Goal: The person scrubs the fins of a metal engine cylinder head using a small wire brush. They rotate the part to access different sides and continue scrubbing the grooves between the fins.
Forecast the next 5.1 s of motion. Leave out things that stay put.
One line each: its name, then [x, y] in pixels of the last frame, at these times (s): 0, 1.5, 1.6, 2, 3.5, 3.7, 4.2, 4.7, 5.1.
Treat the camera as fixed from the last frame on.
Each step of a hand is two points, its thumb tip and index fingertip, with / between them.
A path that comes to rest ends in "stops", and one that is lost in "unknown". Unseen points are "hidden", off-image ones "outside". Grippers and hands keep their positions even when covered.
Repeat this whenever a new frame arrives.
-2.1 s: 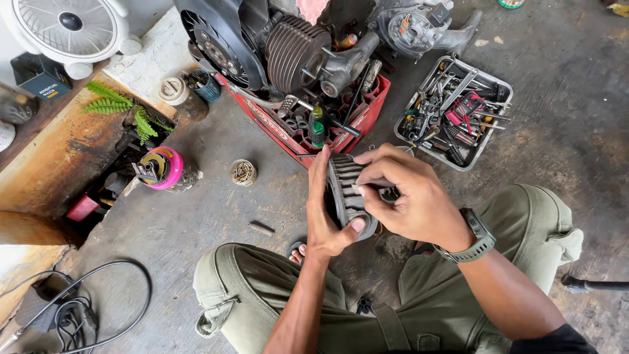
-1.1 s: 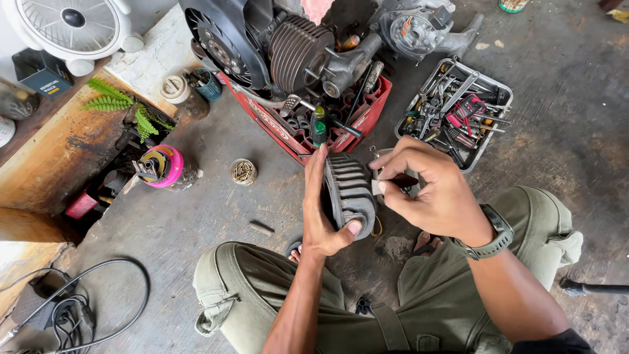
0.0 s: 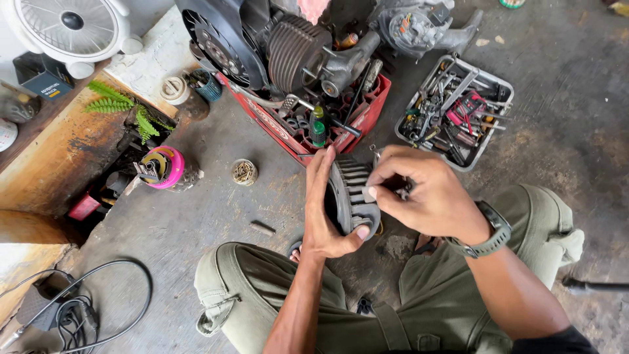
finned metal cylinder head: [352, 197] [350, 193] [352, 194] [350, 196] [354, 207] [359, 201] [341, 186] [352, 185] [338, 191]
small flat grey scrubbing tool: [368, 194] [365, 181] [356, 191] [357, 192] hidden [369, 173] [363, 158] [391, 161] [381, 178]
left hand: [366, 238]/[330, 151] [358, 230]/[325, 144] [361, 229]/[327, 144] [362, 229]/[330, 144] [359, 226]/[346, 149] [362, 228]/[343, 147] [318, 194]/[301, 169] [323, 192]/[302, 154] [354, 235]/[283, 158]
right hand: [381, 189]/[370, 186] [378, 177]/[366, 176] [369, 188]/[359, 188] [368, 189]/[360, 186] [377, 183]/[348, 197] [385, 168]/[366, 170] [381, 158]/[375, 156] [411, 161]/[406, 160] [397, 181]/[396, 179]

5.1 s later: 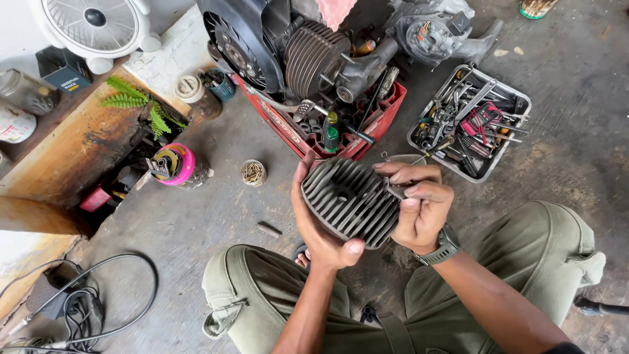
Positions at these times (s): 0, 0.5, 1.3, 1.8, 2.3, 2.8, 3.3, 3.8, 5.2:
finned metal cylinder head: [352, 202] [355, 202] [324, 198] [318, 195] [320, 193] [311, 196] [308, 195] [306, 195] [302, 196]
small flat grey scrubbing tool: [396, 191] [405, 197] [352, 216] [339, 226] [339, 227] [338, 229] [339, 221] [338, 222] [335, 225]
left hand: [367, 247]/[298, 166] [369, 254]/[295, 163] [274, 199]/[303, 162] [280, 205]/[290, 157] [286, 196]/[292, 163] [280, 200]/[282, 169] [267, 198]/[283, 162] [265, 198]/[281, 161] [275, 212]/[272, 169]
right hand: [413, 195]/[411, 192] [421, 202]/[420, 201] [364, 217]/[356, 213] [358, 225]/[342, 222] [349, 228]/[342, 235] [346, 228]/[349, 242] [346, 219]/[353, 235] [346, 220]/[350, 234] [345, 220]/[347, 233]

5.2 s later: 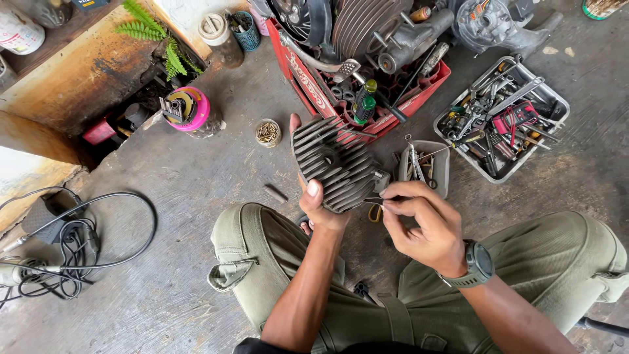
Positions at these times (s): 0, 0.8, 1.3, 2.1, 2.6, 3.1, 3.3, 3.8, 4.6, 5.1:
left hand: [307, 175]/[305, 129] [308, 171]/[293, 128] [324, 180]/[294, 119] [308, 167]/[300, 125] [323, 182]/[299, 120] [311, 166]/[302, 121] [313, 162]/[301, 117] [313, 170]/[298, 123] [325, 182]/[300, 120] [309, 172]/[297, 126]
right hand: [387, 196]/[386, 210] [390, 194]/[388, 198] [384, 198]/[375, 200] stops

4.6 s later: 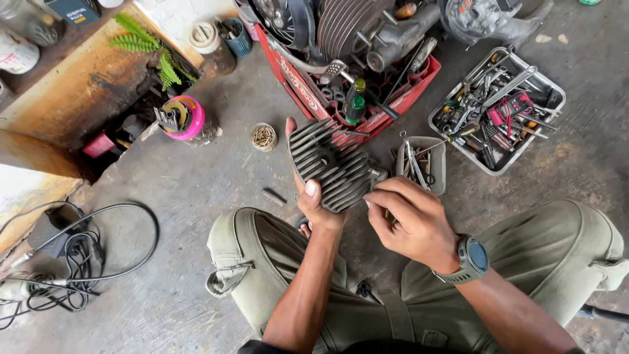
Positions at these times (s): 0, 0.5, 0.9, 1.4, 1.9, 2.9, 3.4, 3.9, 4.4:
small flat grey scrubbing tool: [364, 198] [364, 197] [363, 200] [363, 198] [369, 193] [372, 189] [373, 185] [368, 191] [365, 194]
left hand: [314, 182]/[288, 122] [299, 173]/[286, 127] [310, 170]/[283, 129] [303, 177]/[293, 134] [295, 173]/[297, 130] [292, 160]/[302, 127] [294, 160]/[300, 126] [303, 166]/[289, 126] [301, 162]/[291, 123]
right hand: [371, 192]/[364, 202] [372, 194]/[367, 202] [370, 196]/[364, 204] [371, 194]/[370, 204] [376, 192]/[374, 199] [376, 191]/[373, 192] [379, 187]/[378, 188] [377, 192]/[374, 198] [371, 198]/[369, 202]

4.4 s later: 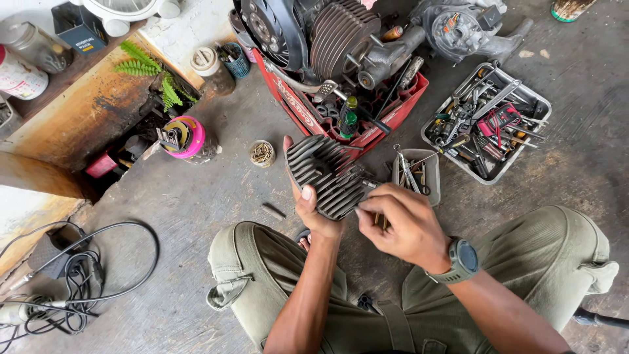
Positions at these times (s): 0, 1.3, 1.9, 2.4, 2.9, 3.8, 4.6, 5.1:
finned metal cylinder head: [326, 177] [330, 175] [331, 177] [339, 181] [342, 182] stops
small flat grey scrubbing tool: [357, 206] [378, 199] [381, 197] [383, 195] [382, 188] [377, 185] [379, 190] [373, 192]
left hand: [296, 177]/[286, 141] [302, 168]/[298, 141] [305, 168]/[300, 145] [313, 165]/[332, 166] [314, 162]/[331, 172] [317, 151]/[324, 174] [320, 151]/[324, 173] [317, 149]/[330, 173]
right hand: [363, 209]/[360, 212] [368, 198]/[373, 199] [371, 196]/[376, 197] [372, 197]/[379, 197] [378, 192]/[377, 187] [379, 192]/[377, 180] [378, 193]/[370, 185] [371, 194]/[366, 189]

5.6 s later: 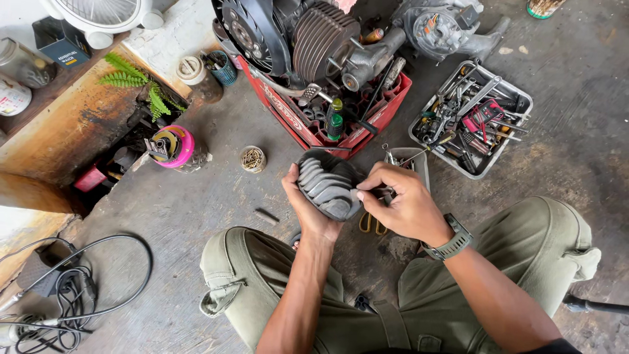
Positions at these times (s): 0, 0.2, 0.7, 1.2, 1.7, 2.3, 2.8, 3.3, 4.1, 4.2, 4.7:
left hand: [303, 157]/[311, 179] [300, 157]/[306, 178] [302, 158]/[310, 179] [301, 154]/[313, 175] [298, 149]/[313, 173] [305, 148]/[315, 169] [307, 150]/[321, 171] [311, 152]/[320, 172] [315, 153]/[317, 176] [314, 152]/[318, 175] [316, 155]/[329, 173]

